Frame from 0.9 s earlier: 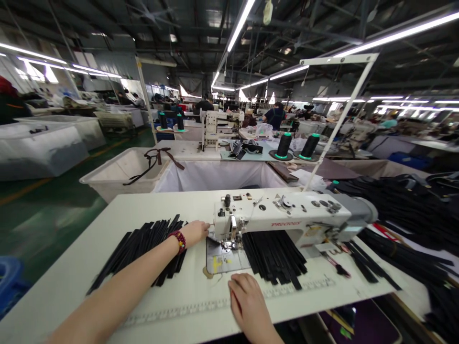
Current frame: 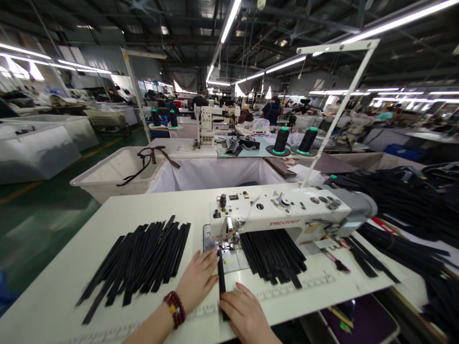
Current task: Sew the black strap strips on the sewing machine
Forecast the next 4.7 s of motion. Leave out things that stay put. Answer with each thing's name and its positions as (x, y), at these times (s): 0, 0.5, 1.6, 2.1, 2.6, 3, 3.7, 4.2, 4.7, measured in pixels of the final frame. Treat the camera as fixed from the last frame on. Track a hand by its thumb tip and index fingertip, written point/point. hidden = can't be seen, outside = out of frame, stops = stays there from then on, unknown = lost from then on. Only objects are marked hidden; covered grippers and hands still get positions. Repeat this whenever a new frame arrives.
black strap strip: (222, 277) (222, 272) (224, 271) (222, 255) (220, 246) (219, 247) (190, 244) stops
black strap strip: hidden hidden hidden hidden hidden hidden (260, 264) (230, 292) (223, 272)
left hand: (213, 275)/(220, 260) (214, 271)/(221, 257) (216, 269)/(222, 255) (215, 262)/(220, 249) (216, 263)/(221, 248) (211, 250)/(218, 245) (196, 274)/(206, 263) (216, 283)/(227, 272) (214, 273)/(222, 261)
right hand: (231, 309)/(219, 304) (231, 303)/(220, 293) (228, 303)/(223, 293) (226, 279)/(220, 270) (223, 260)/(219, 254) (236, 277)/(228, 268) (270, 277)/(264, 268) (241, 329)/(234, 309) (231, 299)/(223, 293)

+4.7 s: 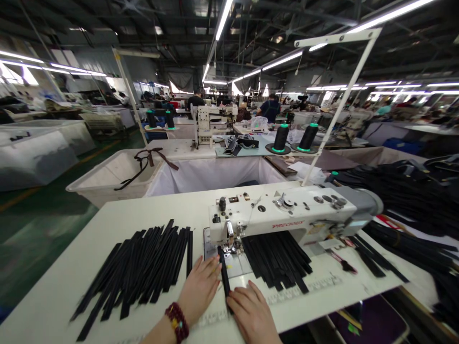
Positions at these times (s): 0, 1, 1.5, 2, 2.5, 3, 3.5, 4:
black strap strip: (225, 278) (226, 280) (224, 270) (222, 258) (221, 253) (218, 244) (217, 247) (209, 272)
left hand: (216, 279)/(224, 266) (217, 282)/(225, 267) (217, 272)/(223, 259) (216, 267)/(221, 253) (217, 266)/(222, 252) (217, 266)/(222, 252) (214, 245)/(220, 245) (205, 268)/(211, 269)
right hand: (235, 308)/(226, 301) (236, 323)/(227, 309) (230, 298)/(224, 292) (227, 272)/(221, 269) (225, 260)/(220, 254) (243, 298)/(233, 288) (242, 298)/(232, 290) (243, 301)/(232, 295)

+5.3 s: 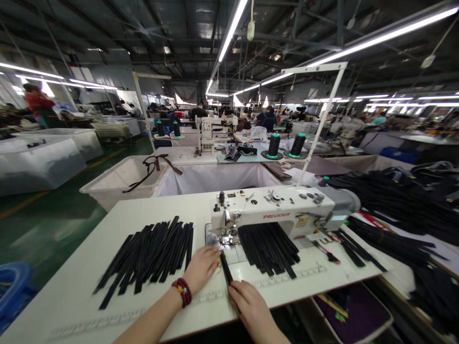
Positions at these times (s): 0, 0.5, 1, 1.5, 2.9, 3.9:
black strap strip: (227, 273) (224, 265) (224, 264) (224, 264) (225, 265) (221, 247)
left hand: (216, 263)/(222, 256) (216, 264)/(223, 253) (216, 262)/(223, 253) (216, 262)/(222, 252) (216, 260)/(223, 250) (217, 255)/(222, 244)
right hand: (238, 297)/(227, 289) (228, 283)/(221, 280) (228, 281)/(221, 277) (228, 281)/(221, 278) (228, 288)/(225, 283) (226, 255)/(219, 250)

